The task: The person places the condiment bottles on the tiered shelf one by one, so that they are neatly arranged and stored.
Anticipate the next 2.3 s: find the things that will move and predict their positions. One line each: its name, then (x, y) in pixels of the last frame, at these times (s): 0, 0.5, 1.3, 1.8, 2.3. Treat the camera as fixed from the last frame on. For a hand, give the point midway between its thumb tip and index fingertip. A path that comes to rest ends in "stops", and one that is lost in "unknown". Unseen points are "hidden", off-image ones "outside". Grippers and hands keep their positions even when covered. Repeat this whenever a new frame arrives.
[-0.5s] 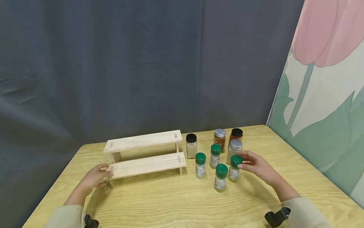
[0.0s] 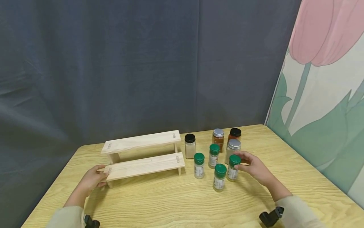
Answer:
green-capped spice bottle: (233, 168) (234, 165) (230, 142) (217, 135) (198, 135)
right hand: (238, 159) (239, 156) (235, 134) (222, 126) (202, 125)

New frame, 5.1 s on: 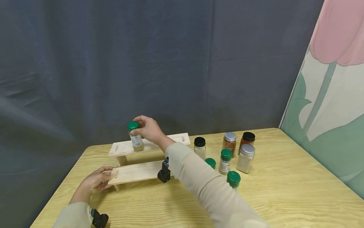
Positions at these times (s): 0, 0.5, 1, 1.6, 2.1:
green-capped spice bottle: (136, 136) (131, 135) (125, 136) stops
right hand: (135, 126) (131, 127) (126, 127) (125, 127) (133, 125)

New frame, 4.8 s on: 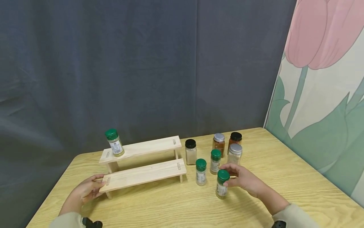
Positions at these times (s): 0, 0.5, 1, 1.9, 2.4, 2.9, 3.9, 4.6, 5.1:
green-capped spice bottle: (222, 184) (222, 184) (224, 180) (212, 172) (199, 164) (181, 158) (152, 147) (140, 140) (134, 140)
right hand: (226, 176) (226, 175) (229, 170) (216, 162) (202, 154) (185, 146) (154, 138) (142, 130) (135, 131)

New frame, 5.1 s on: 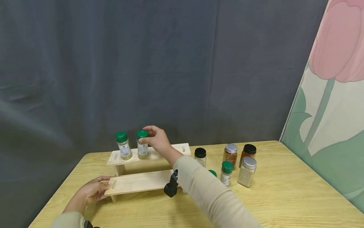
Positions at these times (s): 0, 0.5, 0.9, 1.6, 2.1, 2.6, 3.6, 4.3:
green-capped spice bottle: (213, 174) (213, 174) (213, 174) (213, 174) (213, 174) (213, 174) (213, 174) (208, 189)
right hand: (144, 135) (141, 134) (143, 132) (158, 134) (175, 137) (192, 141) (222, 164) (216, 174)

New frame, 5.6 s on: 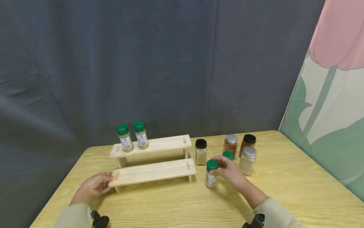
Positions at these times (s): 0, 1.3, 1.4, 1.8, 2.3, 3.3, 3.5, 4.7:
green-capped spice bottle: (211, 174) (196, 157) (195, 157) (188, 151) (180, 147) (157, 137) (156, 135) (156, 134)
right hand: (214, 165) (198, 148) (197, 147) (190, 142) (183, 138) (158, 129) (157, 126) (157, 125)

